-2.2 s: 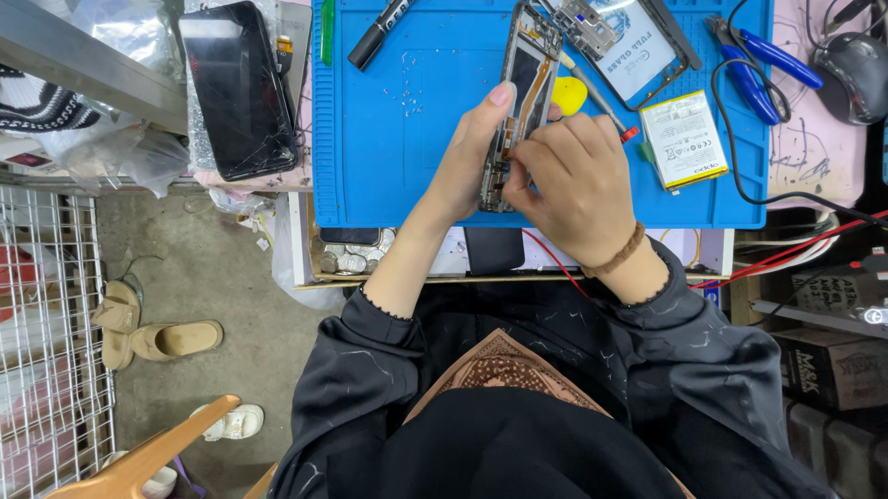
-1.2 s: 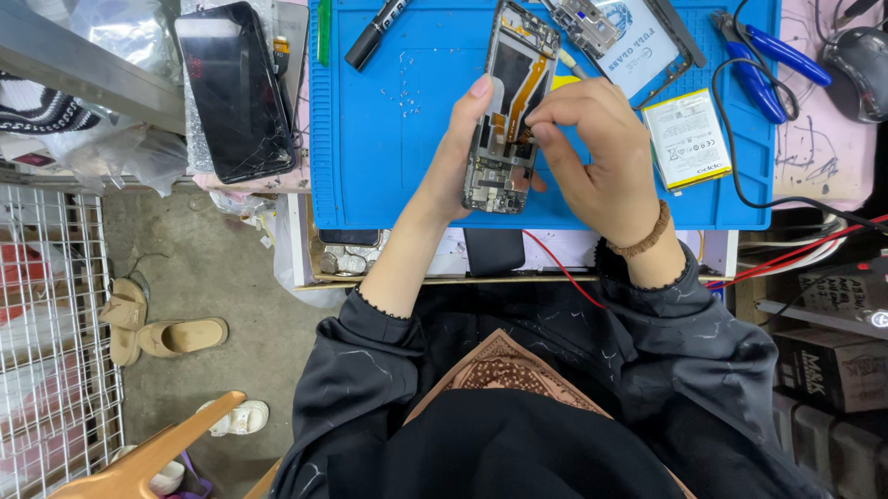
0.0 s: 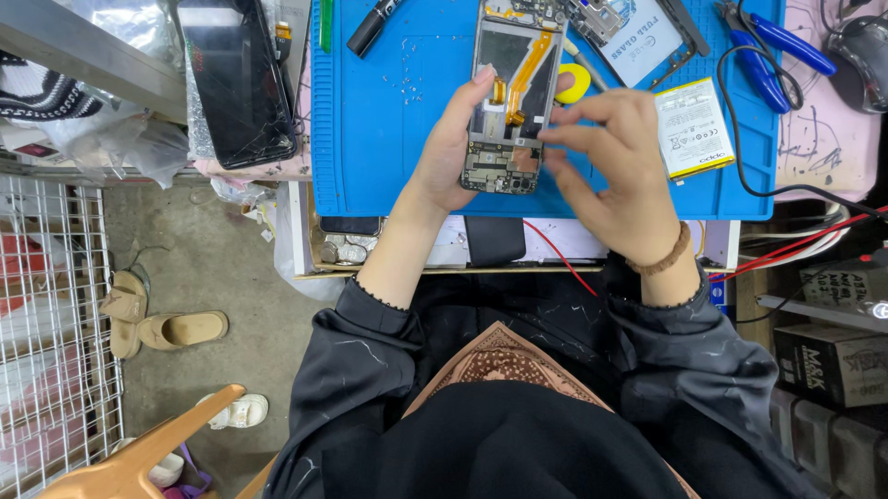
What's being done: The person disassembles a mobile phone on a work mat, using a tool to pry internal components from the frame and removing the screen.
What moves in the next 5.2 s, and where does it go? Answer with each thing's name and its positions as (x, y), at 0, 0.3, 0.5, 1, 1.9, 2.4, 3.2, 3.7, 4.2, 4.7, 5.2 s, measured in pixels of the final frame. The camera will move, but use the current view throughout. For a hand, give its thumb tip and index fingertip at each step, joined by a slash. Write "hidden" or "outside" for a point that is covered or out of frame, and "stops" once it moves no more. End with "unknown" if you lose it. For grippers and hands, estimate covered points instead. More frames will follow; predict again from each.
opened phone chassis with orange flex cables: (512, 94) (510, 93) (507, 93) (480, 70) (532, 171) (524, 143) (522, 163) (511, 140) (479, 55) (485, 70) (492, 73)
black tweezers: (684, 22) (684, 22) (684, 22) (684, 22) (684, 22) (684, 22) (684, 22) (684, 22) (684, 22) (684, 22) outside
left hand: (481, 67)/(551, 67) (478, 64)/(544, 59) (481, 68)/(544, 66) (451, 58)/(515, 30) (522, 169)/(554, 138) (507, 146)/(531, 98) (488, 149)/(515, 134) (471, 110)/(528, 119) (417, 16)/(524, 22) (422, 23)/(529, 35) (431, 26)/(521, 29)
right hand: (554, 160)/(546, 133) (523, 203)/(525, 150) (522, 199)/(523, 151) (549, 160)/(589, 94) (588, 96)/(595, 56) (595, 100)/(590, 66) (603, 102)/(581, 83) (584, 83)/(566, 58) (626, 88)/(626, 68) (651, 47)/(643, 17) (692, 9)/outside

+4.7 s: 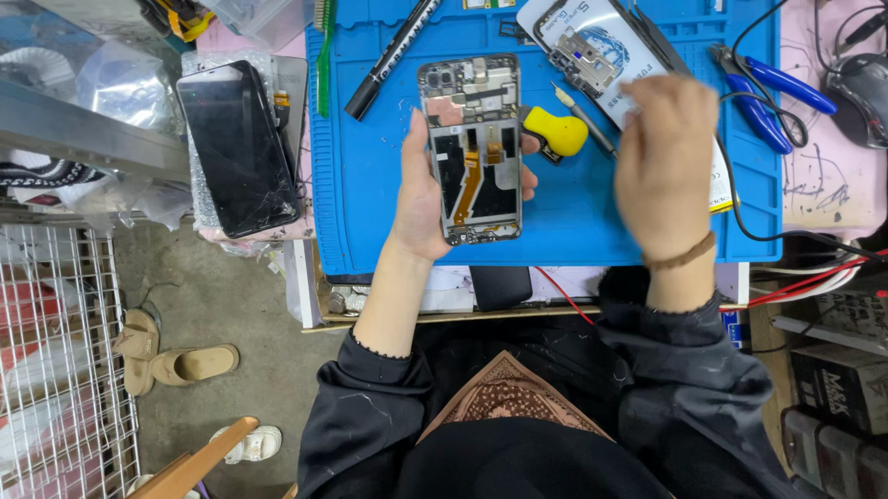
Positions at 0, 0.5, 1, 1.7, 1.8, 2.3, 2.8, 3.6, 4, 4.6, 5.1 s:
opened phone chassis with orange flex cables: (475, 150) (481, 155) (480, 157) (485, 160) (487, 162) (491, 167) (487, 172) (480, 171) (482, 173) stops
black tweezers: (658, 43) (657, 42) (689, 39) (629, 119) (621, 129) (541, 143) (514, 154) (509, 157) (512, 154) (508, 156) (529, 152)
left hand: (411, 111)/(516, 115) (420, 116)/(508, 113) (419, 113)/(513, 123) (427, 115)/(522, 120) (431, 116)/(523, 119) (438, 125)/(528, 144) (448, 132)/(522, 158) (437, 122)/(517, 163) (442, 125)/(519, 162) (447, 126)/(521, 167) (453, 126)/(531, 165)
right hand: (636, 124)/(626, 98) (677, 76)/(678, 62) (693, 73)/(701, 53) (623, 139)/(649, 87) (619, 153)/(627, 118) (524, 142)/(529, 121) (490, 127)/(501, 111) (489, 121)/(491, 105) (499, 132)/(498, 107) (492, 127)/(503, 118) (502, 122)/(516, 114)

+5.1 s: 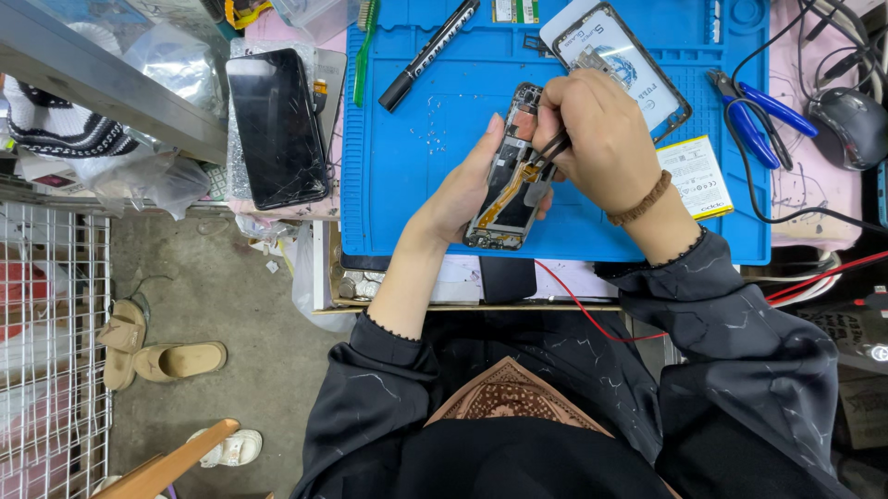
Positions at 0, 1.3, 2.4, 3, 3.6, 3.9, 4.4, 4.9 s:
black tweezers: (554, 147) (536, 157) (569, 120) (568, 155) (566, 157) (567, 157) (554, 149) (589, 123)
left hand: (489, 118)/(554, 159) (490, 121)/(551, 173) (479, 114)/(554, 138) (472, 115)/(547, 136) (474, 114)/(550, 136) (475, 114)/(551, 137) (473, 114)/(547, 132) (476, 122)/(551, 141)
right hand: (536, 113)/(552, 104) (534, 124)/(542, 115) (578, 133)/(571, 112) (587, 172)/(576, 147) (583, 177)/(571, 147) (582, 171)/(572, 146) (569, 177)/(559, 142) (595, 146)/(595, 116)

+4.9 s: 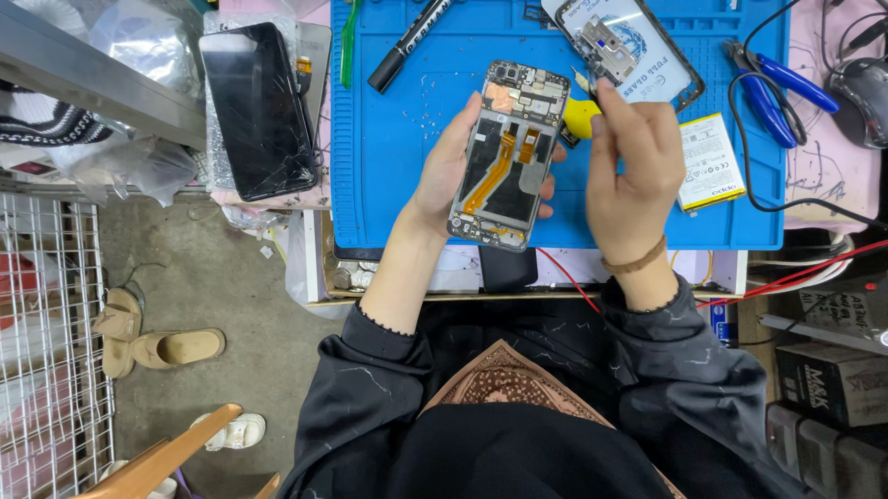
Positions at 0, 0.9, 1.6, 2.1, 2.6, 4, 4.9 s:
opened phone chassis with orange flex cables: (508, 155) (519, 156) (536, 171) (525, 150) (528, 155) (489, 81) (490, 100)
black tweezers: (597, 94) (573, 127) (660, 129) (632, 137) (632, 135) (574, 170) (589, 199)
left hand: (471, 95)/(554, 115) (480, 96)/(563, 127) (508, 124)/(572, 146) (486, 93)/(571, 109) (488, 105)/(565, 124) (411, 87)/(514, 33) (422, 83)/(534, 78)
right hand: (602, 121)/(604, 87) (585, 142)/(574, 115) (649, 126)/(648, 106) (627, 139)/(627, 122) (620, 134)/(618, 106) (546, 184)/(537, 159) (577, 196)/(580, 173)

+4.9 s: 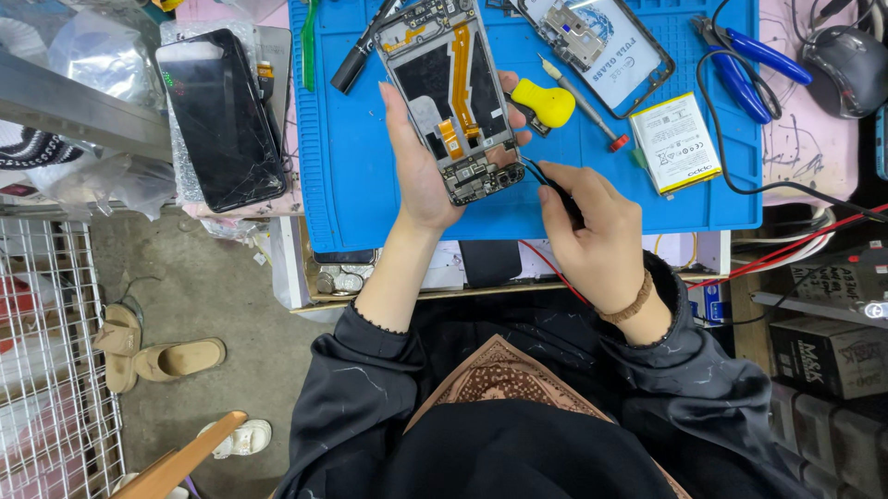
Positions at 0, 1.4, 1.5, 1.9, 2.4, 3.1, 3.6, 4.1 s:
opened phone chassis with orange flex cables: (448, 100) (444, 105) (445, 105) (448, 106) (456, 105) (462, 107) (486, 113) (461, 109)
black tweezers: (558, 193) (556, 204) (554, 206) (550, 197) (535, 182) (571, 176) (534, 166) (548, 181)
left hand: (377, 89)/(491, 74) (375, 83)/(470, 53) (375, 84)/(473, 53) (384, 89)/(482, 59) (392, 95)/(496, 75) (398, 82)/(509, 92) (427, 86)/(532, 99) (394, 88)/(490, 66)
right hand: (546, 191)/(546, 167) (544, 201)/(542, 184) (542, 202)/(540, 187) (546, 197)/(543, 179) (544, 198)/(535, 179) (563, 182)/(557, 171) (557, 172)/(539, 160) (546, 191)/(540, 174)

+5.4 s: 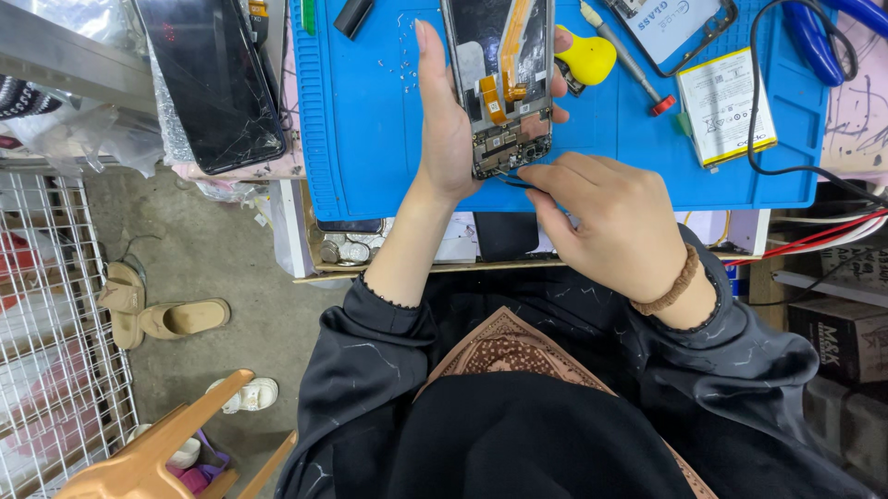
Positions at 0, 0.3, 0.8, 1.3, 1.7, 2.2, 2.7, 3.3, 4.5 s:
opened phone chassis with orange flex cables: (502, 69) (489, 68) (485, 67) (494, 68) (498, 70) (493, 71) (489, 73) (452, 67) (442, 57)
black tweezers: (524, 184) (519, 181) (550, 173) (522, 177) (522, 176) (516, 175) (497, 181) (480, 181) (533, 180)
left hand: (410, 37)/(546, 37) (393, 26)/(537, 28) (387, 29)/(535, 39) (396, 30)/(544, 37) (404, 29)/(545, 32) (401, 26)/(546, 34) (391, 36)/(539, 43) (352, 57)/(489, 27) (365, 74)/(492, 20)
right hand: (532, 197)/(524, 177) (534, 193)/(526, 173) (570, 188)/(556, 171) (546, 193)/(529, 173) (543, 189)/(528, 177) (542, 191)/(524, 177) (517, 197)/(503, 177) (499, 203)/(488, 177) (507, 185)/(512, 164)

